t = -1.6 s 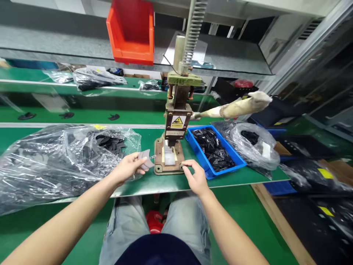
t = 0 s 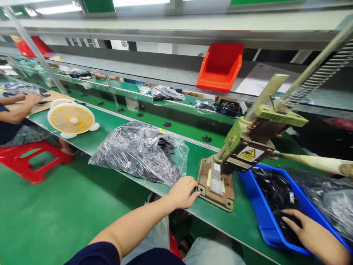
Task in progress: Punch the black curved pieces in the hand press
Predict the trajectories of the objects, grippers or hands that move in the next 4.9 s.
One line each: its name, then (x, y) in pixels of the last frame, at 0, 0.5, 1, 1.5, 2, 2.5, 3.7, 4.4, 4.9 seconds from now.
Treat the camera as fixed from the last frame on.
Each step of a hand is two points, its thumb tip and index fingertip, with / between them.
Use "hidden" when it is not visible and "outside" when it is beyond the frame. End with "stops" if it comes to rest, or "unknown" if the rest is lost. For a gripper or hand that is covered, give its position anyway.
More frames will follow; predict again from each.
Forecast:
tape-wrapped press lever: (323, 164) (323, 164) (323, 164) (323, 164) (323, 164) (347, 186) (281, 198) stops
thin black clip strip: hidden hidden (222, 216) (209, 224) (203, 198) (211, 175) hidden hidden hidden
black curved piece: hidden hidden hidden hidden hidden hidden (175, 150) (199, 168) (215, 173)
left hand: (198, 194)/(198, 188) (201, 194)/(197, 186) (205, 213)/(206, 198) (200, 224)/(203, 215) (200, 201)/(206, 200) (209, 177)/(211, 177) (174, 154)/(173, 152) (198, 169)/(193, 171) (215, 175)/(211, 174)

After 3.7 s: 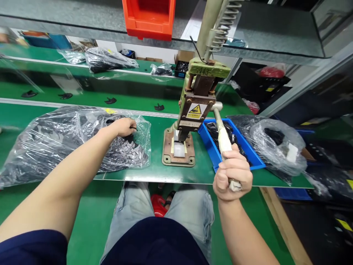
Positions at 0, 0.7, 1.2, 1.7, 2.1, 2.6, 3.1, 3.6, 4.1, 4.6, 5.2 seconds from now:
black curved piece: (133, 127) (161, 138) (176, 138) (176, 137) (178, 140) stops
black curved piece: hidden hidden hidden hidden hidden hidden hidden (146, 158) (157, 139) (172, 136) (173, 139)
left hand: (136, 131)/(135, 130) (163, 139)/(159, 143) (178, 139)/(175, 140) (181, 140)/(178, 140) (158, 133)/(158, 134) (145, 162)/(143, 149) (139, 164)/(144, 153) (144, 163)/(145, 159) (164, 138)/(154, 141) (175, 138)/(169, 140) (176, 140)/(169, 141)

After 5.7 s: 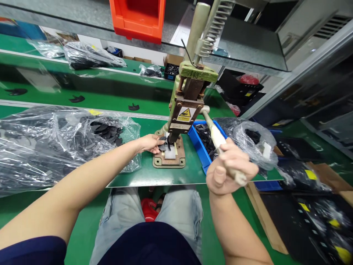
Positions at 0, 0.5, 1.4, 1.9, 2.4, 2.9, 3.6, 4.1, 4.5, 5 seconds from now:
tape-wrapped press lever: (219, 139) (260, 104) stops
black curved piece: (169, 144) (162, 160) (164, 169) (169, 180) (201, 120) (165, 109) stops
black curved piece: (163, 144) (154, 157) (162, 174) (164, 180) hidden hidden hidden hidden hidden hidden
thin black clip strip: hidden hidden hidden hidden hidden hidden hidden (190, 169) (167, 185) (163, 188)
left hand: (167, 142)/(161, 144) (159, 155)/(149, 159) (161, 167)/(154, 169) (169, 174)/(166, 172) (158, 179)/(154, 182) (157, 177)/(153, 180) (158, 178)/(152, 181) (159, 178)/(161, 170) (162, 189)/(169, 185) (159, 192)/(165, 186)
right hand: (219, 166)/(229, 158) (179, 157)/(180, 148) (167, 175)/(164, 172) (174, 179)/(171, 176) (200, 120)/(199, 121) (197, 119)/(198, 118) (217, 147)/(216, 146) (192, 172)/(194, 178) (169, 187)/(171, 186) (166, 189)/(168, 187)

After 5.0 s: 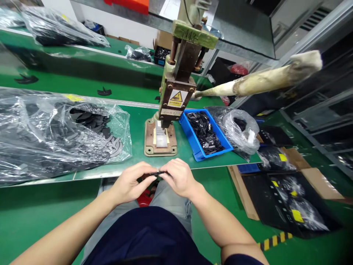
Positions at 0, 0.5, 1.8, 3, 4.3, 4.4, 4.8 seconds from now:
tape-wrapped press lever: (256, 82) (256, 82) (205, 126) stops
thin black clip strip: (156, 174) (154, 141) hidden hidden hidden hidden hidden
black curved piece: hidden hidden (108, 129) (145, 125) (163, 129) stops
left hand: (152, 177)/(158, 172) (150, 144)/(152, 142) (108, 134)/(112, 127) (144, 128)/(136, 129) (139, 128)/(138, 127) (117, 123)/(117, 121) (122, 143)/(118, 137)
right hand: (159, 175)/(161, 173) (187, 147)/(190, 135) (201, 154)/(203, 154) (199, 155)/(203, 153) (196, 153)/(204, 153) stops

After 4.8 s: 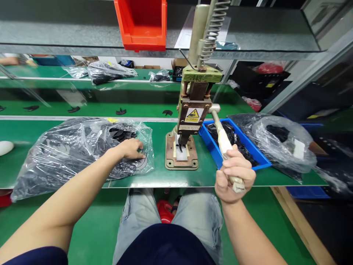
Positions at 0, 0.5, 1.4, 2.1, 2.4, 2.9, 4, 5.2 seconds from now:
tape-wrapped press lever: (224, 141) (223, 142) (223, 141) (224, 142) (225, 141) (223, 140) (273, 101) (273, 101)
black curved piece: (181, 144) (181, 144) (181, 144) (181, 144) (181, 144) (181, 144) (171, 156) (176, 173)
black curved piece: hidden hidden (146, 146) (172, 143) (172, 144) (173, 145) (162, 156) (174, 177)
left hand: (145, 157)/(142, 151) (144, 166)/(145, 152) (147, 151)/(141, 153) (176, 142)/(170, 143) (177, 145)/(170, 144) (179, 146)/(172, 144) (167, 154)/(161, 156) (179, 168)/(166, 174)
right hand: (217, 171)/(226, 172) (217, 170)/(227, 172) (216, 169)/(227, 172) (218, 170)/(225, 173) (219, 170)/(226, 173) (219, 170)/(226, 173) (197, 149)/(201, 139) (178, 177)/(175, 176)

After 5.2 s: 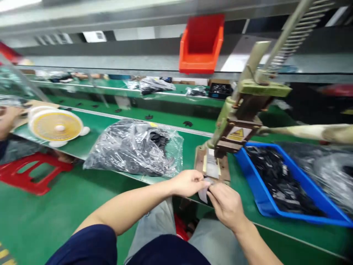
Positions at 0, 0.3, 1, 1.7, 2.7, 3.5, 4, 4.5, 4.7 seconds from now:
black curved piece: (207, 188) (210, 194) (256, 143) hidden hidden hidden hidden hidden hidden
thin black clip strip: hidden hidden hidden hidden hidden (216, 196) (209, 204) (214, 198) (207, 168)
left hand: (212, 184)/(196, 186) (214, 188)/(205, 180) (199, 191)/(194, 193) (199, 193)/(194, 194) (200, 194)/(194, 195) (214, 200)/(220, 197) (210, 208)/(216, 202) (217, 205)/(214, 196) (211, 173)/(205, 169)
right hand: (208, 193)/(205, 191) (215, 197)/(210, 192) (258, 146)/(254, 144) (262, 176)/(267, 173) (271, 176)/(277, 176) (225, 202)/(222, 198) (220, 205)/(215, 200) (225, 204)/(220, 191) (286, 186)/(282, 172)

